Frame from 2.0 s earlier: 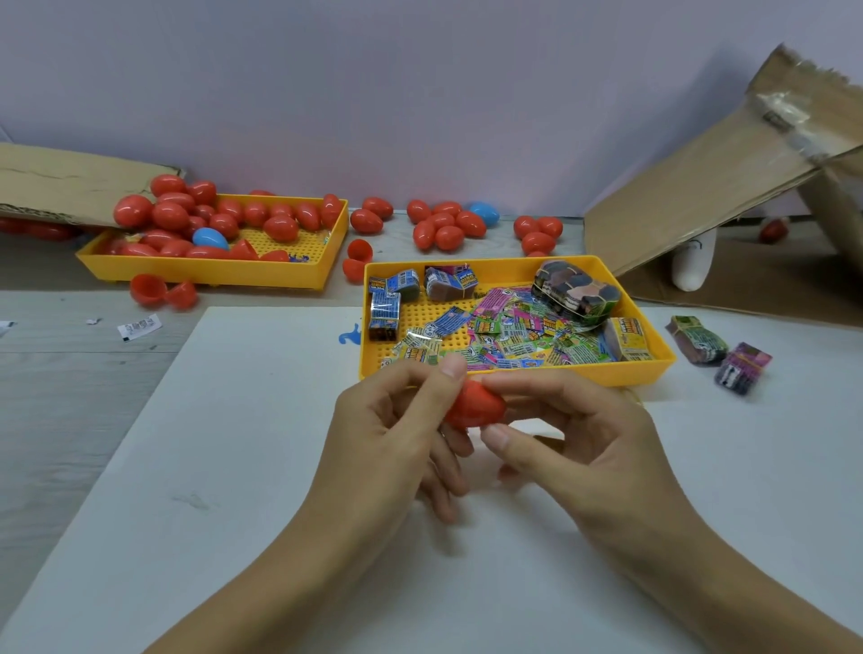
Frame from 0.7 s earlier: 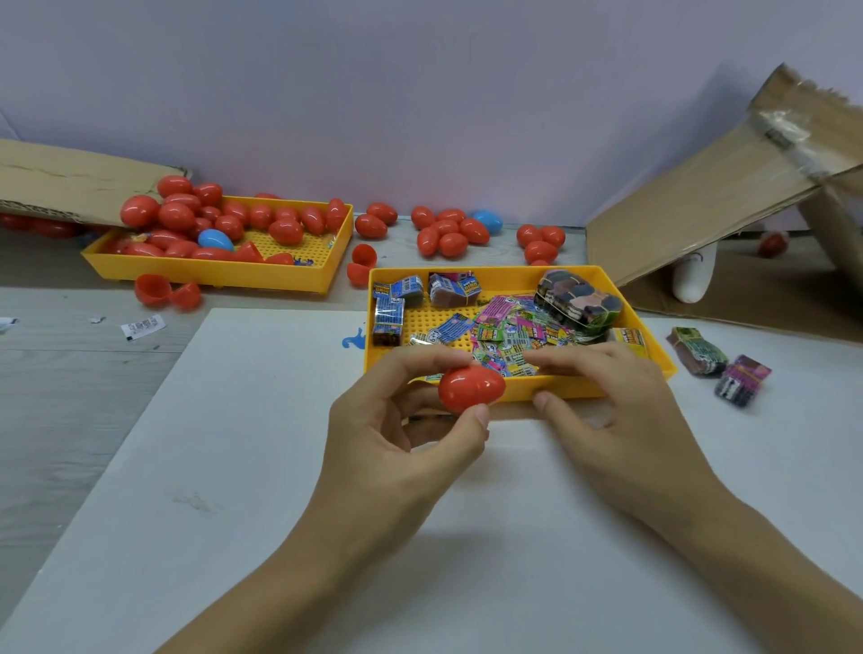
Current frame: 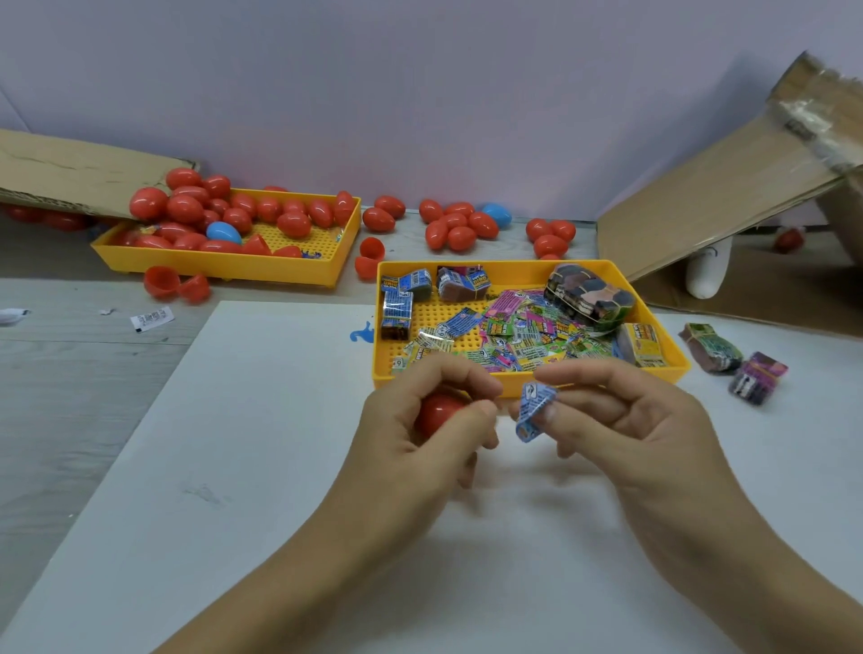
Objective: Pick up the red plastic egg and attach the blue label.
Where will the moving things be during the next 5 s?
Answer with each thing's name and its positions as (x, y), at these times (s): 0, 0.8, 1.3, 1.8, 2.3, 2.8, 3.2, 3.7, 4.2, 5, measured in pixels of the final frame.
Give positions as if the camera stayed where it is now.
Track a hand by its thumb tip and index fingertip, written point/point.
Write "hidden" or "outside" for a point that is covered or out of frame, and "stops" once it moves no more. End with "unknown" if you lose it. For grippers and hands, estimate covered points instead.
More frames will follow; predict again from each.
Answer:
red plastic egg: (442, 414) (429, 425) (433, 424) (440, 436) (433, 433) (442, 414) (448, 399) (457, 381) (488, 405) (483, 414)
blue sleeve label: (534, 410) (515, 413) (525, 404) (521, 375) (505, 397) (494, 395) (513, 441) (542, 391) (531, 405) (528, 407)
left hand: (495, 418)/(506, 407) (497, 409)/(502, 421) (498, 399)/(479, 393) (519, 414)/(508, 389) (470, 418)/(485, 416) (486, 418)/(490, 418) (512, 447)/(519, 437) (472, 405)/(464, 360) (494, 430)/(510, 378) (486, 438)/(523, 358)
right hand: (535, 432)/(531, 377) (544, 432)/(525, 427) (543, 409)/(503, 405) (547, 402)/(509, 397) (530, 435)/(522, 411) (532, 438)/(506, 402) (514, 452)/(508, 448) (541, 415)/(533, 427) (521, 442)/(527, 425) (547, 411)/(537, 454)

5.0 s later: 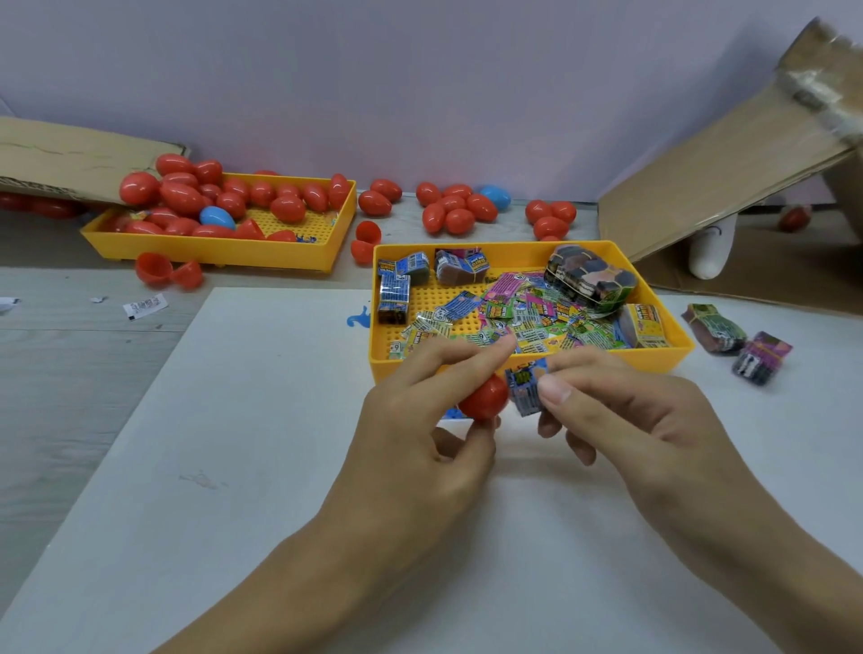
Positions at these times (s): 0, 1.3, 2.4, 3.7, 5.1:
red plastic egg: (483, 396) (497, 391) (496, 392) (493, 372) (510, 392)
blue sleeve label: (529, 387) (538, 381) (535, 384) (547, 369) (557, 397)
left hand: (486, 421)/(523, 338) (516, 417)/(531, 355) (516, 417)/(527, 337) (516, 382)/(505, 332) (531, 399)/(523, 347)
right hand: (547, 391)/(537, 434) (561, 387)/(532, 383) (556, 386)/(527, 396) (586, 369)/(565, 364) (555, 401)/(543, 390)

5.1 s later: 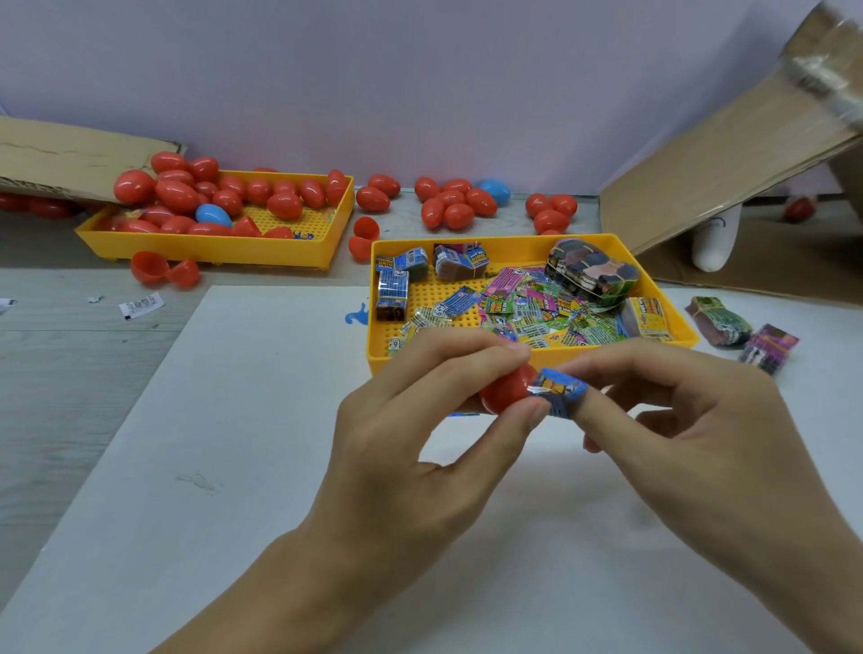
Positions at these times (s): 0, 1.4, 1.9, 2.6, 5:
red plastic egg: (510, 388) (520, 396) (503, 375) (509, 388) (527, 389)
blue sleeve label: (558, 392) (570, 398) (569, 397) (567, 402) (571, 411)
left hand: (531, 395)/(522, 342) (543, 416)/(541, 349) (527, 399)/(522, 331) (536, 411)/(527, 346) (560, 417)/(532, 395)
right hand: (557, 397)/(544, 386) (574, 394)/(541, 368) (541, 394)/(543, 382) (561, 399)/(536, 367) (570, 391)/(516, 376)

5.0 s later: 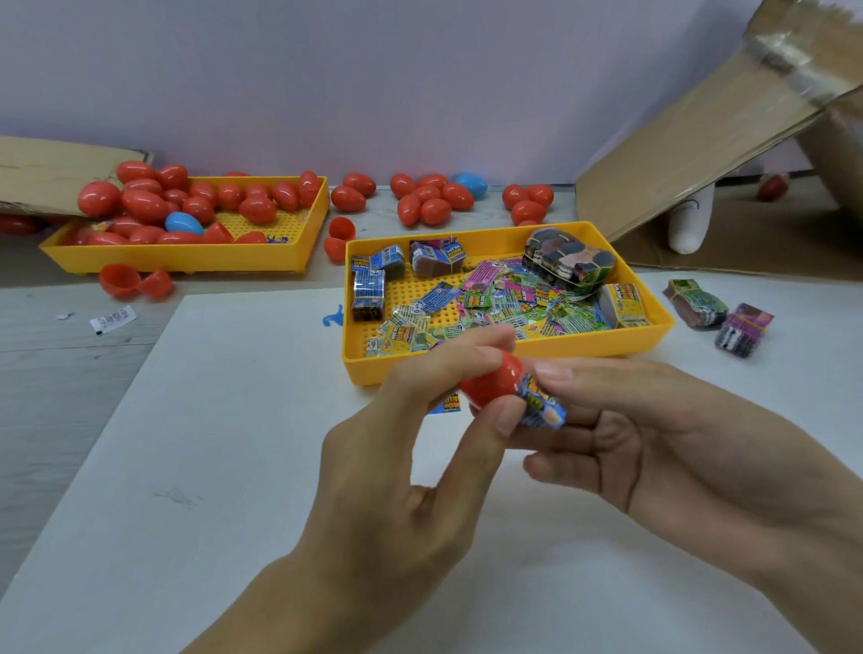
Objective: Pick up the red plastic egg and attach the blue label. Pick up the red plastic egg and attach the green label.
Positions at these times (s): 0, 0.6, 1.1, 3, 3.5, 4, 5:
red plastic egg: (496, 383) (505, 385) (505, 375) (495, 365) (506, 311) outside hidden
blue sleeve label: (541, 403) (543, 405) (541, 397) (507, 366) (505, 311) outside hidden
red plastic egg: (258, 209) (258, 209) (258, 209) (258, 209) (258, 209) (258, 209) (231, 166)
left hand: (529, 409)/(502, 389) (516, 405)/(507, 355) (510, 385)/(510, 341) (485, 367)/(502, 347) (465, 375)/(448, 272) (481, 378)/(473, 360) (243, 174)/(237, 156)
right hand: (539, 383)/(487, 371) (522, 390)/(503, 382) (532, 359)/(492, 364) (497, 412)/(504, 335) (515, 351)/(529, 284) outside (494, 363)/(477, 359)

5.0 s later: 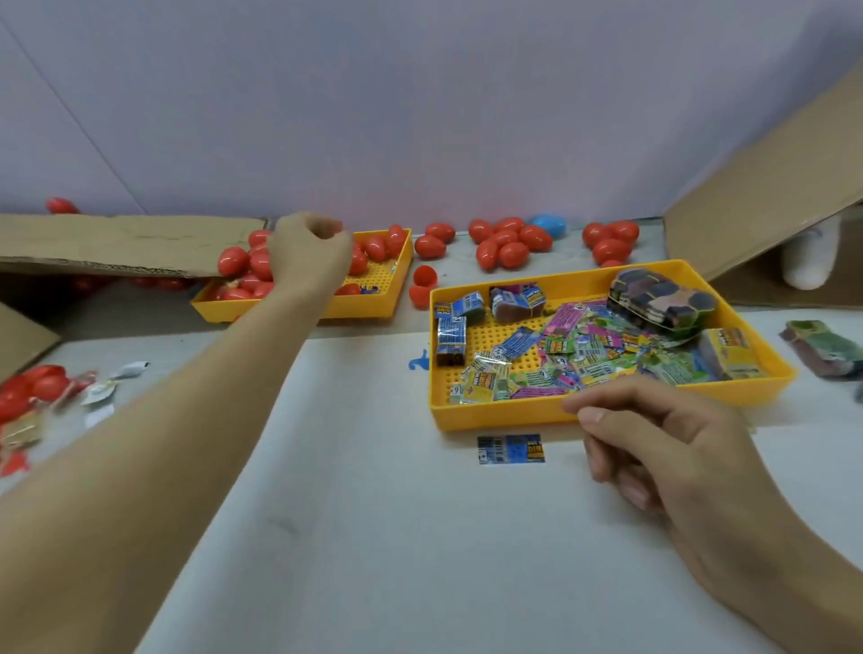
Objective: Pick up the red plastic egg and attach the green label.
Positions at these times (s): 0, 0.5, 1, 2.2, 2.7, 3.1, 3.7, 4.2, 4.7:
red plastic egg: (333, 229) (412, 208) (587, 423) (570, 411) (582, 412) (576, 440) (542, 457) (571, 434) (546, 406)
left hand: (343, 235)/(338, 219) (410, 205)/(414, 201) (569, 421)/(591, 417) (579, 437)/(564, 393) (547, 422)/(562, 404) (564, 410)/(540, 401) (603, 474)/(523, 356) (520, 393)/(563, 443) (513, 404)/(547, 398)
right hand: (580, 416)/(562, 412) (579, 409)/(565, 412) (616, 353)/(619, 451) (614, 438)/(581, 408) (595, 436)/(585, 398) (578, 476)/(561, 417) (563, 501)/(534, 408) (561, 475)/(577, 410) (645, 421)/(655, 325)

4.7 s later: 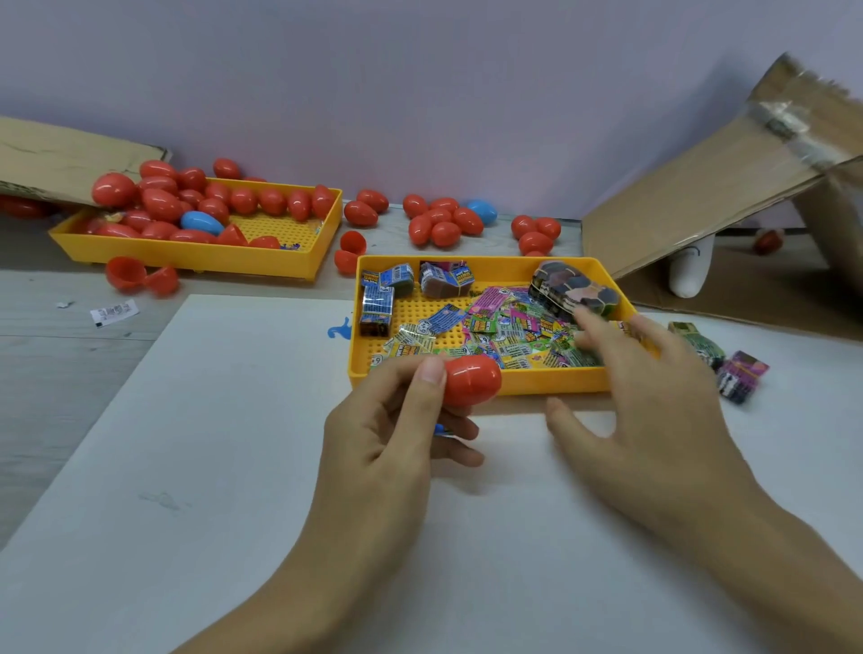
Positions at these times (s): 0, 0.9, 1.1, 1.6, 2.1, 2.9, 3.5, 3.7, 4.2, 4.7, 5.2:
red plastic egg: (468, 380) (447, 442) (426, 432) (417, 428) (426, 443) (429, 445) (452, 410) (464, 398) (475, 428) (487, 427) (489, 434)
green sleeve label: hidden (518, 401) (520, 401) (513, 382) (501, 416) (523, 429) (525, 433) (531, 428) (527, 434) stops
left hand: (439, 371)/(471, 370) (445, 376)/(476, 377) (497, 392)/(508, 409) (493, 394)/(487, 429) (492, 392)/(483, 453) (520, 423)/(509, 446) (459, 412)/(457, 373) (487, 404)/(462, 360) (473, 376)/(511, 407) (483, 406)/(505, 411) (489, 409)/(501, 421)
right hand: (554, 399)/(571, 311) (534, 405)/(534, 349) (538, 402)/(527, 351) (536, 424)/(534, 317) (523, 428)/(508, 404) (525, 421)/(523, 412) (535, 419)/(528, 404) (547, 413)/(538, 397) (550, 417)/(539, 404) (539, 418)/(521, 416) (539, 418)/(525, 399)

